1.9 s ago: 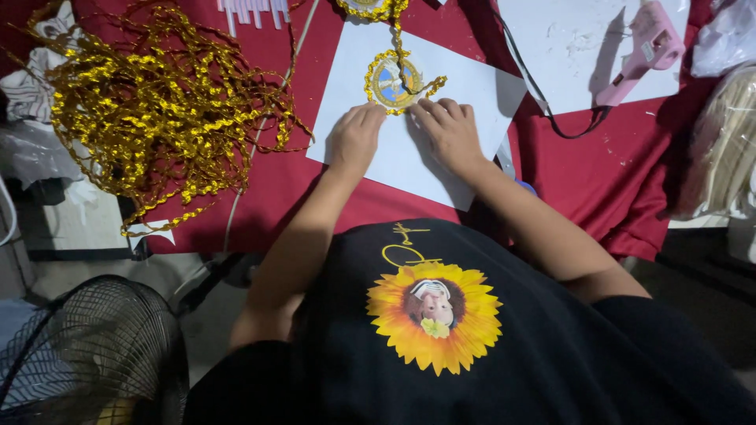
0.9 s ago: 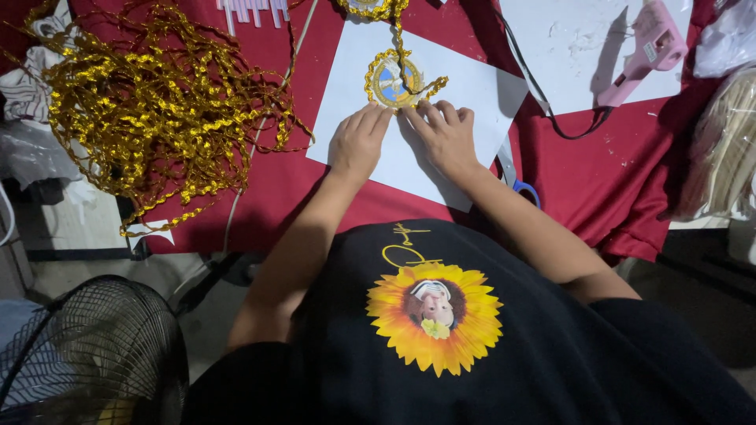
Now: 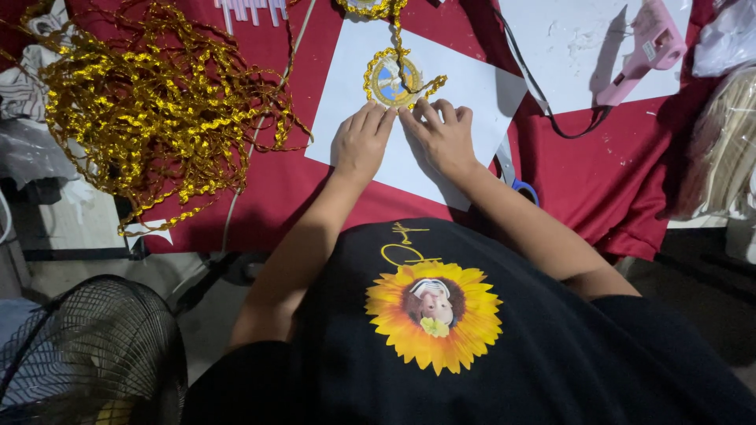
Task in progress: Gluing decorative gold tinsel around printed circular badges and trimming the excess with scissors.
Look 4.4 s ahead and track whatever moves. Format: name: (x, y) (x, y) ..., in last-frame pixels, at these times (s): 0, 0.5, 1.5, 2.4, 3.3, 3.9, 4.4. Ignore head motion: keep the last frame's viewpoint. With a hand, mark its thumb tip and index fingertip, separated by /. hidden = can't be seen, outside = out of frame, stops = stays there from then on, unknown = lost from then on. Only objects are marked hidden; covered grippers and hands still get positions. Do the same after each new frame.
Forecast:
left hand: (385, 127)/(392, 108) (385, 128)/(395, 109) (385, 122)/(391, 107) (358, 90)/(355, 100) (376, 69)/(365, 61) (368, 81)/(361, 68) (363, 81)/(354, 69)
right hand: (422, 129)/(405, 106) (418, 129)/(406, 108) (425, 130)/(414, 109) (446, 110)/(444, 103) (425, 117)/(430, 114) (426, 113)/(429, 111) (419, 118)/(421, 111)

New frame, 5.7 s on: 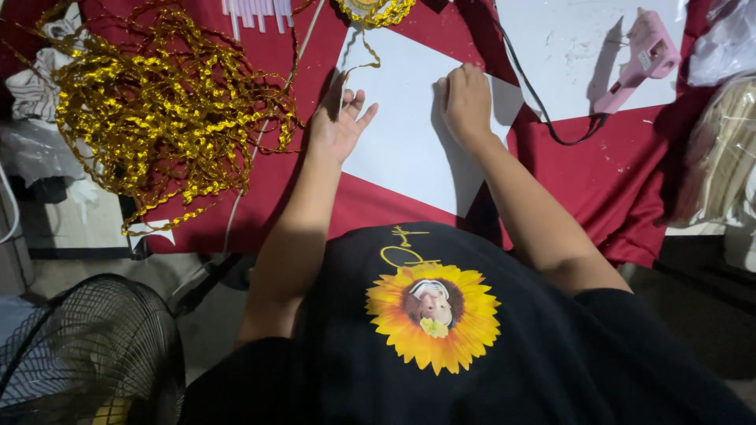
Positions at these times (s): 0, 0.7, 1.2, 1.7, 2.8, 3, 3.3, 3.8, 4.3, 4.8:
round blue printed badge: (343, 94) (364, 102) (373, 93) (373, 84) (378, 89) (378, 90) (378, 92) (380, 94) stops
gold tinsel strand: (367, 63) (397, 128) (398, 122) (427, 95) (425, 67) (395, 53) (397, 69) (404, 71) (399, 89) (395, 80)
pink hot glue gun: (645, 59) (645, 59) (645, 59) (645, 59) (645, 59) (645, 59) (645, 59) (686, 29) (711, 69) (521, 101)
left hand: (338, 85)/(347, 76) (352, 81)/(357, 67) (369, 100)/(369, 86) (369, 121)/(372, 111) (412, 146)/(395, 105) (388, 117)/(383, 114) (363, 97)/(364, 110) (369, 118)/(367, 120) (367, 120)/(354, 109) (399, 155)/(370, 129)
right hand: (442, 81)/(448, 86) (461, 104)/(456, 92) (424, 70)/(426, 66) (464, 72)/(466, 73) (440, 74)/(429, 57) (406, 101)/(401, 69) (627, 68)/(672, 73) (667, 38)/(691, 22) (705, 78)/(698, 63) (526, 119)/(517, 102)

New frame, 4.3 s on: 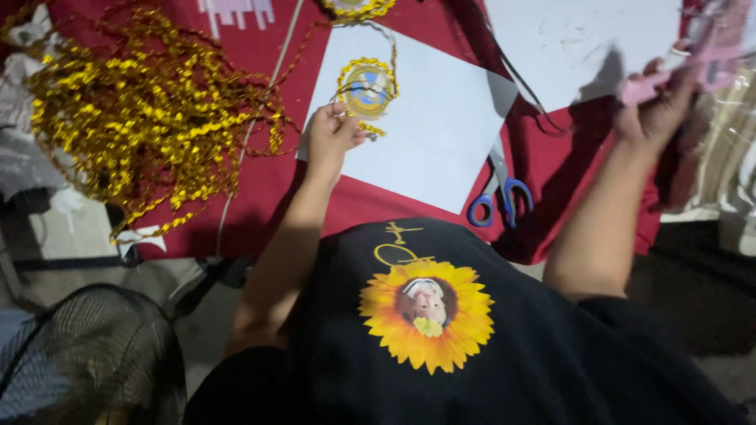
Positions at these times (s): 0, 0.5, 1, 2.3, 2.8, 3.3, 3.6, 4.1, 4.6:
gold tinsel strand: (387, 87) (359, 82) stops
pink hot glue gun: (704, 57) (511, 98) (554, 85) (399, 109) (397, 106) (396, 105) (396, 104) (399, 105) (405, 105)
left hand: (357, 117)/(344, 106) (391, 152)/(360, 127) (397, 150)/(379, 133) (355, 111)/(350, 110) stops
right hand: (698, 65)/(691, 49) (518, 113)/(509, 95) (555, 102)/(545, 81) (407, 120)/(414, 118) (405, 117)/(412, 115) (403, 116)/(412, 117) (404, 115)/(412, 117) (407, 114)/(413, 117) (415, 114)/(419, 117)

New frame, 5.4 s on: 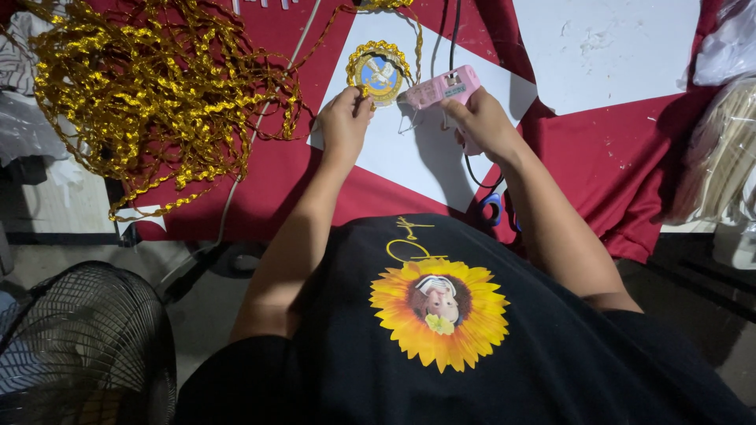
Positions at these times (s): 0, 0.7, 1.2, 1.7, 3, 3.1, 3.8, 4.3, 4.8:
gold tinsel strand: (418, 57) (418, 57) (418, 57) (418, 57) (418, 57) (418, 57) (418, 57) (463, 55) (403, 28)
pink hot glue gun: (449, 90) (457, 85) (460, 77) (462, 72) (457, 68) (456, 66) (672, 54) (645, 59) (645, 59)
right hand: (446, 101)/(450, 106) (453, 96)/(454, 102) (457, 87)/(460, 92) (455, 83)/(456, 89) (449, 84)/(460, 77) (447, 84)/(462, 74) (684, 66)/(654, 51) (535, 63)/(545, 44) (435, 18)/(436, 10)

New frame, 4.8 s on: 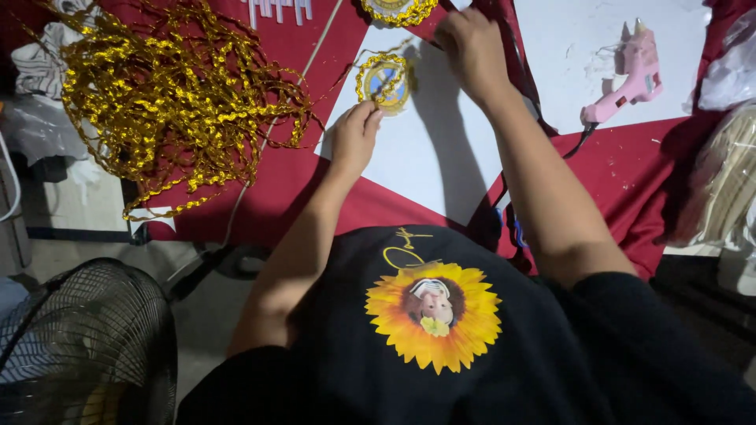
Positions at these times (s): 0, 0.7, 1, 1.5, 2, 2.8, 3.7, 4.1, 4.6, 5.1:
gold tinsel strand: (408, 47) (357, 61) (357, 61) (357, 61) (367, 101) (414, 109) (427, 103) (429, 98) (429, 93) (430, 90)
left hand: (380, 111)/(376, 112) (382, 107)/(380, 110) (382, 113)/(381, 113) (388, 124)/(385, 129) (376, 136)/(375, 122) (380, 133)/(382, 117) stops
right hand: (441, 36)/(442, 28) (405, 100)/(407, 86) (435, 136)/(440, 126) (460, 147)/(471, 148) (381, 118)/(386, 117) (417, 120)/(419, 105) (438, 100)/(431, 95) (437, 96)/(432, 94) stops

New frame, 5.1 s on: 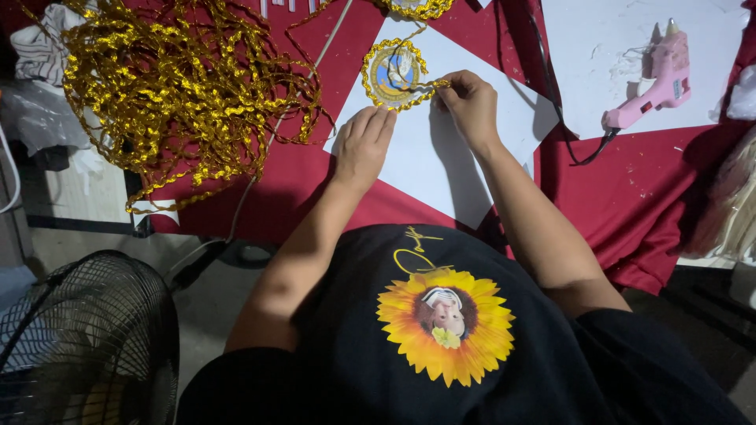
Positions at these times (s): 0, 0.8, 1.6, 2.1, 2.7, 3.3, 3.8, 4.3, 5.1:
gold tinsel strand: (437, 85) (433, 81) (430, 76) (427, 78) (425, 76) (418, 63) (417, 60) stops
left hand: (387, 130)/(391, 111) (388, 127)/(401, 105) (394, 123)/(406, 100) stops
right hand: (442, 86)/(440, 85) (437, 80)/(437, 81) (434, 76)/(433, 70) (432, 75)/(425, 67) (429, 76)/(425, 65) (420, 69)/(420, 62) (417, 72)/(425, 56) (431, 111)/(419, 88) (439, 106)/(424, 78)

